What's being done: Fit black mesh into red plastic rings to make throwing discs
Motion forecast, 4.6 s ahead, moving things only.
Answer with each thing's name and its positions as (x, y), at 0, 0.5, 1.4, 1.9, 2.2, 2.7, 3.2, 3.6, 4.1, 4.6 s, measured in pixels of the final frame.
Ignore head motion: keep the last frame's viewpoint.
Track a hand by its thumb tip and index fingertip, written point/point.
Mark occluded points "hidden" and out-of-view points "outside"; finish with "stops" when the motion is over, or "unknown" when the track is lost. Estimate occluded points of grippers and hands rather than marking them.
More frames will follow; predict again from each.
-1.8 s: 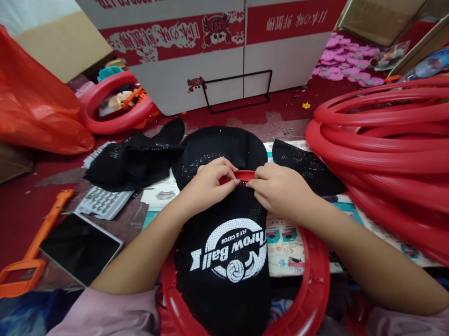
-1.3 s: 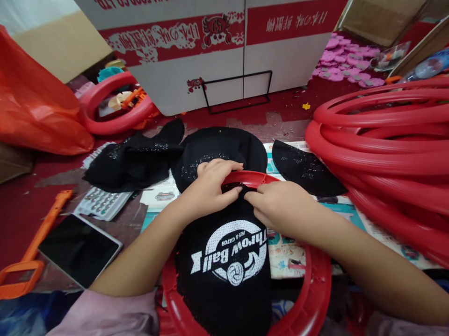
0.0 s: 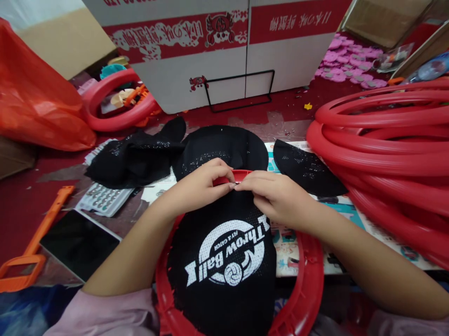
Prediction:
black mesh with white Throw Ball logo: (224, 257) (225, 256) (227, 257) (230, 252) (247, 258) (249, 256) (249, 256) (249, 256) (244, 255) (244, 255)
red plastic ring with pegs: (239, 261) (239, 261) (242, 260) (243, 256) (257, 261) (258, 260) (257, 261) (257, 261) (253, 259) (251, 258)
left hand: (234, 185)/(234, 188) (237, 179)/(231, 186) (236, 184)/(234, 180) (229, 181)/(221, 176) (236, 185)/(240, 180) (238, 181)/(239, 186) (239, 178)/(237, 184) (237, 180)/(237, 184) (236, 185)/(231, 185) (238, 183)/(243, 184)
right hand: (257, 192)/(233, 191) (256, 189)/(241, 189) (255, 208)/(244, 213) (262, 186)/(244, 180) (260, 194)/(245, 192) (255, 188)/(249, 189) (255, 183)/(256, 189) (253, 185)/(252, 186) (258, 203)/(265, 207) (260, 207)/(262, 211)

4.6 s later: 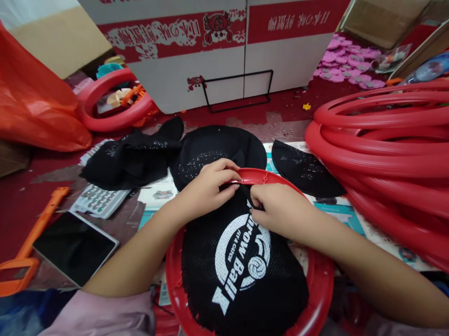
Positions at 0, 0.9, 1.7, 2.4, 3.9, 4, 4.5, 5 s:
left hand: (236, 184)/(241, 186) (233, 180)/(231, 183) (233, 181)/(232, 185) (220, 185)/(245, 184) (236, 185)/(231, 189) (236, 188)/(233, 188) (226, 188)/(232, 177) (233, 183)/(233, 187)
right hand: (258, 209)/(260, 213) (252, 186)/(250, 190) (256, 192)/(246, 191) (261, 198)/(257, 204) (254, 192)/(252, 198) (257, 199)/(256, 205) (253, 191)/(244, 191) (251, 187)/(246, 190)

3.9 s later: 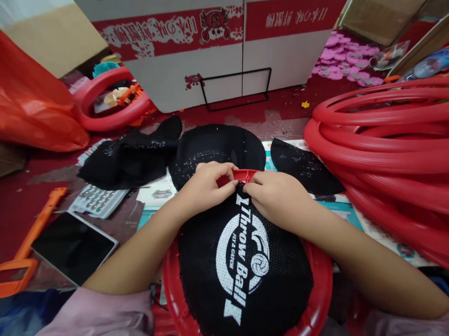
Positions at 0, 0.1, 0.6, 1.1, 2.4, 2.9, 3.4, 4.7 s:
red plastic ring with pegs: (247, 261) (247, 261) (245, 256) (247, 257) (237, 259) (240, 258) stops
left hand: (235, 183)/(230, 188) (235, 187)/(232, 186) (225, 187)/(231, 175) (232, 181)/(233, 186) (235, 187)/(238, 185) (234, 182)/(229, 188) (230, 176)/(227, 181) (239, 189)/(246, 182)
right hand: (254, 190)/(252, 196) (257, 198)/(256, 203) (252, 189)/(244, 189) (250, 186)/(246, 189) (255, 196)/(248, 198) (254, 191)/(246, 192) (250, 186)/(244, 186) (257, 177)/(252, 168)

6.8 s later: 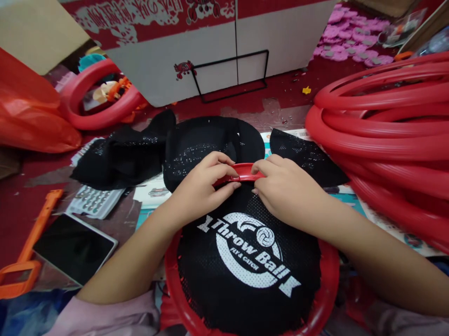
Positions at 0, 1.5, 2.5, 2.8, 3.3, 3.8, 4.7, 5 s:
left hand: (235, 183)/(238, 180) (231, 176)/(230, 179) (236, 187)/(242, 168) (231, 182)/(231, 165) (238, 189)/(244, 185) (237, 182)/(236, 186) (234, 179)/(232, 183) (226, 181)/(224, 186)
right hand: (256, 187)/(259, 190) (257, 174)/(258, 182) (263, 172)/(261, 179) (262, 179)/(262, 181) (257, 194)/(254, 187) (253, 190)/(247, 181) (250, 178)/(251, 183) (262, 184)/(265, 187)

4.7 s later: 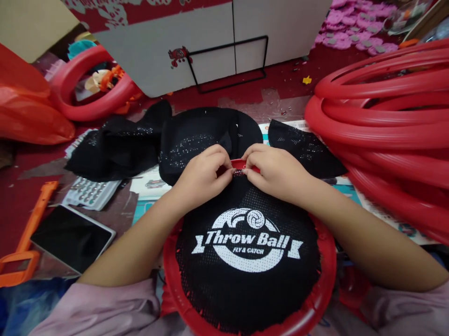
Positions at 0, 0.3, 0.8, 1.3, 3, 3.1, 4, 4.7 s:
black mesh with white Throw Ball logo: (247, 245) (242, 245) (243, 244) (244, 244) (227, 240) (225, 243) hidden (272, 52)
red plastic ring with pegs: (249, 249) (243, 249) (244, 248) (245, 247) (225, 260) (223, 259) hidden (219, 31)
smooth red plastic ring: (396, 75) (396, 75) (396, 75) (396, 75) outside outside hidden hidden
left hand: (230, 170)/(229, 174) (223, 172)/(221, 177) (233, 175)/(240, 176) (235, 179)/(244, 176) (116, 280)/(157, 242) (122, 276)/(154, 237) unknown
right hand: (247, 168)/(248, 174) (259, 175)/(262, 178) (250, 176)/(251, 176) (251, 164)/(254, 174) (326, 72)/(352, 89) (331, 67)/(359, 88) unknown

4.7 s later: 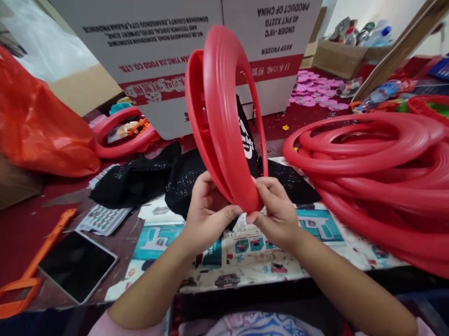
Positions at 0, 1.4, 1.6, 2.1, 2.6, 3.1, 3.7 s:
black mesh with white Throw Ball logo: (244, 138) hidden hidden hidden (230, 143) (239, 156) hidden
red plastic ring with pegs: (219, 131) (207, 138) (210, 144) (213, 150) (214, 143) (223, 134) hidden
smooth red plastic ring: (237, 119) (175, 144) (183, 145) (181, 149) (188, 144) hidden hidden
left hand: (243, 206)/(225, 174) (243, 215)/(228, 175) (245, 215)/(238, 182) (246, 218)/(237, 182) (241, 205)/(218, 183) (183, 207)/(151, 170) unknown
right hand: (248, 219)/(247, 175) (244, 216)/(236, 187) (245, 217)/(237, 185) (249, 217)/(238, 188) (234, 222)/(224, 193) unknown

